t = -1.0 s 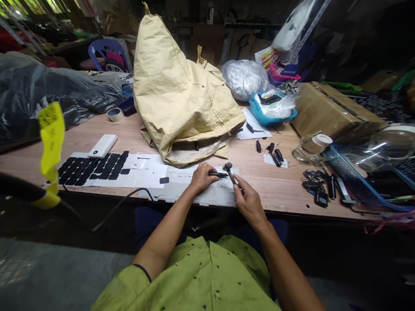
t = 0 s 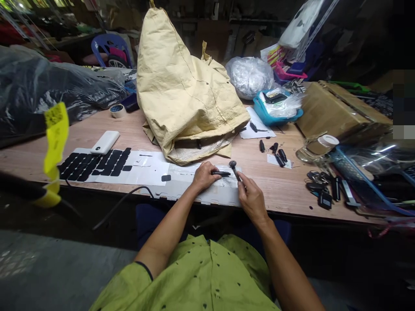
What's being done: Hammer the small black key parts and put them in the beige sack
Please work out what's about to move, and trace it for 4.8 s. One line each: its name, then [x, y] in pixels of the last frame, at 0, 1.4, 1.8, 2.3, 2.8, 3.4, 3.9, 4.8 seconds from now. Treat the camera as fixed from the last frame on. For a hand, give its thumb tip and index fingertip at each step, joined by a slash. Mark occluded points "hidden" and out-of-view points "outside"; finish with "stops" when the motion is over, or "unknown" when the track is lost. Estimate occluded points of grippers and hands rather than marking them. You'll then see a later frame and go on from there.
small metal hammer: [238, 177] [245, 166] [245, 165] [244, 165] [244, 165] [228, 181] [229, 179] [250, 165]
black key part: [199, 143] [199, 143] [198, 143] [206, 158] [217, 172] [216, 171] [218, 172] [220, 169]
right hand: [239, 182]/[233, 171] [247, 171]/[244, 163] [246, 172]/[243, 163] [245, 171]/[242, 163] [247, 170]/[244, 163] [228, 187]/[223, 174] [230, 186]/[225, 172] [251, 170]/[250, 164]

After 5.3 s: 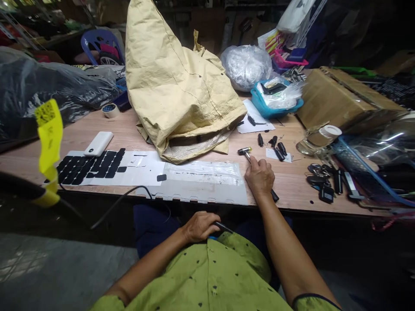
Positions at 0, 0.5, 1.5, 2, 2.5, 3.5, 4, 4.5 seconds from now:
small metal hammer: [250, 160] [248, 159] [248, 160] [251, 158] [227, 175] [249, 160] stops
black key part: hidden hidden [216, 167] [217, 170] [216, 168] [219, 168] [225, 184] hidden
right hand: [250, 165]/[248, 157] [250, 165]/[248, 158] [249, 165]/[249, 157] [251, 163]/[249, 154] [228, 182]/[222, 170] [251, 164]/[247, 158] stops

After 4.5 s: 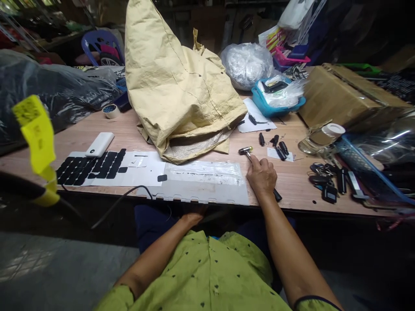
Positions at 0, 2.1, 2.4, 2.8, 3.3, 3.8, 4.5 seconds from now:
bunch of black key parts: hidden hidden [210, 135] [206, 139] [203, 143] stops
black key part: hidden hidden hidden hidden [199, 150] [212, 171] [216, 172]
right hand: [252, 164]/[249, 156] [251, 170]/[248, 161] [249, 169]/[248, 159] [247, 166]/[247, 158] [249, 165]/[248, 157] [250, 165]/[249, 157] [250, 173]/[244, 165]

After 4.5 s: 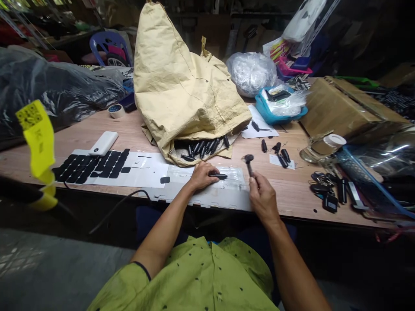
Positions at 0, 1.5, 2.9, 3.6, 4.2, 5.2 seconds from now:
small metal hammer: [251, 172] [245, 176] [253, 169] [251, 169] [251, 168] [228, 182]
black key part: [187, 158] [187, 158] [187, 158] [188, 157] [218, 173] [218, 172]
left hand: [218, 179]/[220, 175] [219, 178]/[221, 174] [204, 210]/[203, 207] [186, 158]/[188, 155] [218, 176]/[219, 172] [218, 174]/[221, 173]
right hand: [252, 178]/[246, 171] [247, 181]/[241, 172] [255, 175]/[253, 168] [253, 176]/[252, 167] [253, 174]/[251, 167] [232, 186]/[224, 176]

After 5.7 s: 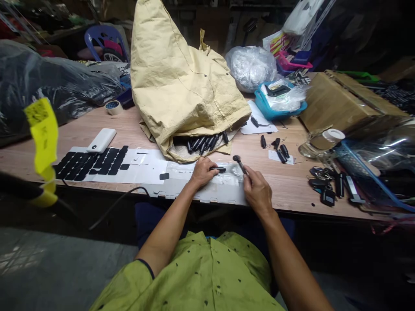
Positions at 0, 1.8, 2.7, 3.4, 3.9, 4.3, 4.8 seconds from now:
small metal hammer: [244, 170] [253, 164] [251, 164] [252, 164] [231, 175] stops
black key part: hidden hidden [186, 146] [214, 170] stops
right hand: [246, 176]/[241, 166] [254, 170]/[253, 163] [253, 170]/[251, 163] [254, 169]/[252, 163] [234, 180]/[230, 168] [231, 183]/[225, 170] [235, 182]/[229, 171]

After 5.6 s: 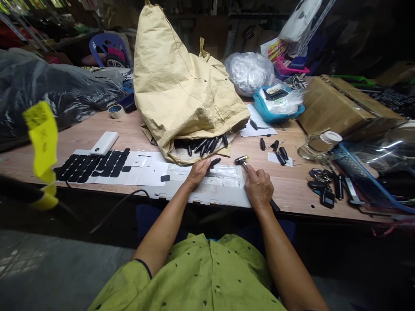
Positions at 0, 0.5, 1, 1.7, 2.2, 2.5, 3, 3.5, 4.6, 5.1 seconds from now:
small metal hammer: [246, 168] [247, 169] [245, 169] [244, 168] [244, 168] [249, 168] [224, 180] [237, 174] [249, 164] [249, 164]
black key part: [214, 162] [229, 238] hidden hidden hidden hidden hidden hidden hidden hidden
black key part: [189, 150] [189, 150] [189, 150] [187, 148] [217, 172] [218, 172] [219, 171] [220, 171] [221, 198] hidden
left hand: [210, 158]/[210, 170] [225, 233]/[223, 238] [207, 214]/[206, 208] [186, 152]/[185, 153] [215, 175]/[214, 173] [216, 174]/[216, 171] [217, 174]/[217, 172] [217, 174]/[217, 171] [213, 194]/[211, 203] [205, 209]/[207, 205]
right hand: [249, 174]/[246, 166] [249, 174]/[246, 166] [248, 174]/[245, 166] [246, 174]/[244, 166] [247, 174]/[244, 165] [248, 173]/[245, 162] [228, 184]/[221, 174] [238, 179]/[233, 169] [251, 169]/[249, 162] [251, 170]/[249, 162]

